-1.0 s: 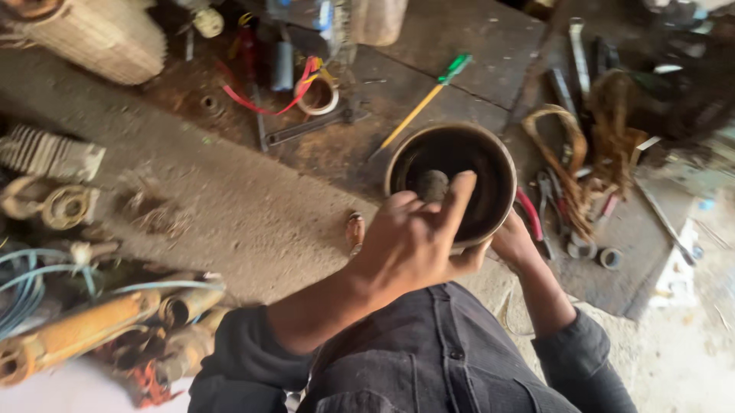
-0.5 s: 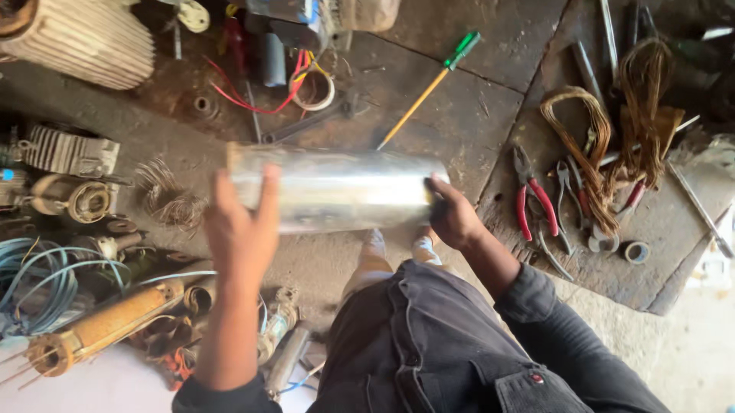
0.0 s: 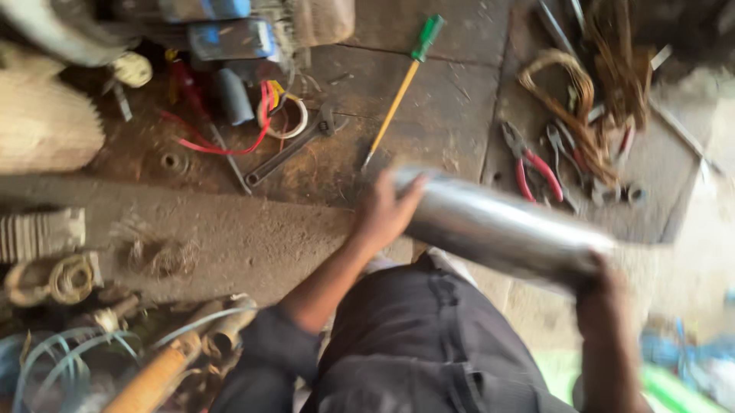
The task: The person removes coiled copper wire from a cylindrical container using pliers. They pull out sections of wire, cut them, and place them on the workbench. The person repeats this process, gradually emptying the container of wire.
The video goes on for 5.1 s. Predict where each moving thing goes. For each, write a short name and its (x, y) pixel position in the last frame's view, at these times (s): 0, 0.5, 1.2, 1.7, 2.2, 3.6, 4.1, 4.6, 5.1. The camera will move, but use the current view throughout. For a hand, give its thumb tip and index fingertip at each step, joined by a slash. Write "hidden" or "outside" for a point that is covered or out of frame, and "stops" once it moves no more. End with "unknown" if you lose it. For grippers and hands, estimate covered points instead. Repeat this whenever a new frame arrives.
hollow metal cylinder housing: (496, 228) (598, 247) (609, 226) (578, 208) (568, 203) (527, 176) (540, 184) (477, 171) (488, 169)
left hand: (424, 180)/(405, 162) (523, 212)/(515, 155) (562, 223)/(580, 146) (539, 225)/(507, 158) (517, 218)/(496, 167) (530, 202)/(540, 142) (635, 257)/(540, 246) (543, 200)/(462, 203) (534, 196)/(457, 190)
right hand: (592, 249)/(581, 240) (626, 287)/(627, 265) (651, 285)/(695, 254) (601, 241)/(622, 222) (534, 184)/(553, 152) (559, 239)/(587, 210) (541, 182)/(565, 145) (569, 181)/(591, 153) (581, 187)/(602, 159)

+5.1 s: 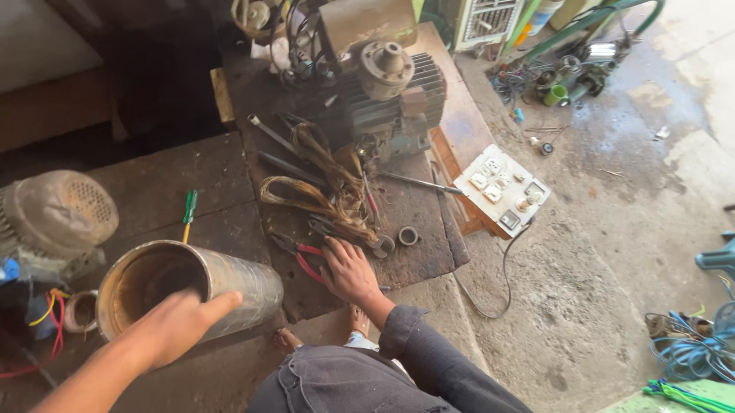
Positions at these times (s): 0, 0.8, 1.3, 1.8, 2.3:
hollow metal cylinder housing: (197, 289) (199, 288) (200, 287) (193, 289) (208, 274)
left hand: (236, 293)/(200, 315) (200, 307)/(200, 290) (201, 307)/(166, 249) (206, 305)/(182, 278) (198, 286)/(186, 271)
right hand: (314, 262)/(317, 236) (309, 264)/(308, 236) (303, 266)/(302, 238) (349, 232)/(348, 226) (343, 209)/(354, 205)

